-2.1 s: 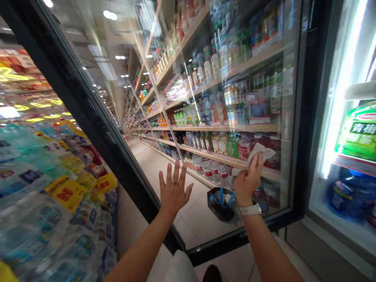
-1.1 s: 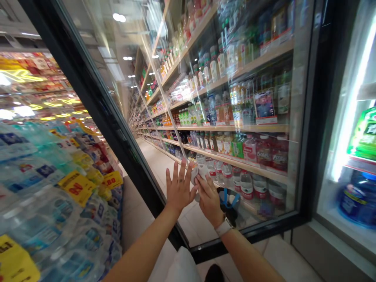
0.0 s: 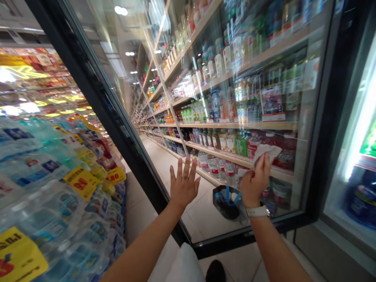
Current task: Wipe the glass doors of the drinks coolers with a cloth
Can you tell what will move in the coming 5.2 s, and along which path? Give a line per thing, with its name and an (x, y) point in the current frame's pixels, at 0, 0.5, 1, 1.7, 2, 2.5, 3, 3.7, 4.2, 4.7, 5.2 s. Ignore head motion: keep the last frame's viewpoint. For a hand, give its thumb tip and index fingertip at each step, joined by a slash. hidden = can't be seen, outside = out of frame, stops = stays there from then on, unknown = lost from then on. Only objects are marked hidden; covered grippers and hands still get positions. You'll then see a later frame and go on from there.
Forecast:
white cleaning cloth: (266, 154) (221, 165) (215, 169) (214, 168) (236, 160) (209, 172) (280, 163) (286, 159) (247, 168) (265, 161) (281, 156)
left hand: (198, 177)/(195, 161) (197, 176)/(195, 161) (197, 176)/(195, 161) (197, 175)/(195, 161) (197, 175)/(195, 161) (197, 175)/(194, 161) (226, 175)/(228, 157) (231, 170)/(235, 154) stops
right hand: (253, 171)/(261, 153) (226, 181)/(220, 166) (216, 188)/(211, 173) (216, 186)/(213, 171) (236, 179)/(236, 161) (215, 190)/(207, 177) (267, 179)/(275, 161) (274, 175)/(281, 158) (241, 183)/(240, 170) (255, 179)/(261, 162) (275, 174)/(275, 157)

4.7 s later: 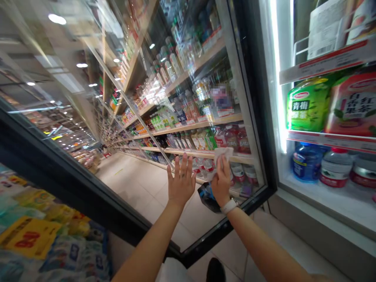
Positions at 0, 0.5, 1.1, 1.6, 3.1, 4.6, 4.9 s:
white cleaning cloth: (222, 156) (234, 148) (205, 164) (252, 146) (210, 150) (185, 147) (169, 165)
left hand: (194, 173)/(191, 159) (194, 174)/(191, 158) (194, 173)/(191, 159) (194, 173)/(191, 158) (162, 185)/(149, 171) (165, 187)/(151, 173) (165, 187)/(152, 173)
right hand: (219, 174)/(218, 158) (234, 165)/(229, 150) (212, 179)/(201, 168) (245, 159)/(247, 143) (209, 170)/(202, 154) (191, 168)/(176, 154) (178, 183)/(162, 174)

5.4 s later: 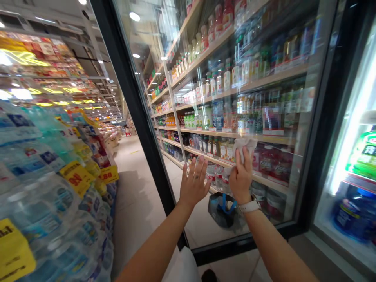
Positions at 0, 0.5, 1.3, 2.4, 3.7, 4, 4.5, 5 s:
white cleaning cloth: (245, 148) (229, 158) (228, 171) (266, 163) (287, 162) (291, 166) (280, 165) (272, 163)
left hand: (210, 179)/(206, 161) (213, 182)/(206, 161) (208, 178)/(206, 161) (232, 179)/(237, 163) (247, 180)/(250, 163) stops
right hand: (238, 167)/(237, 149) (231, 176)/(226, 162) (233, 184)/(222, 174) (260, 181)/(260, 166) (283, 179)/(282, 163) (281, 181)/(289, 164) (280, 179)/(274, 167) (267, 178)/(269, 163)

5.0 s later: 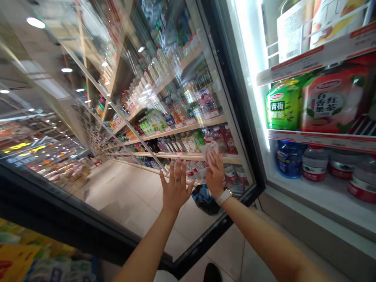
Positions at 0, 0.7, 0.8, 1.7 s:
white cleaning cloth: (210, 152) (237, 173) (217, 170) (200, 175)
right hand: (212, 168)/(206, 154) (230, 186)/(234, 171) (215, 187)/(215, 171) (201, 190)/(192, 181)

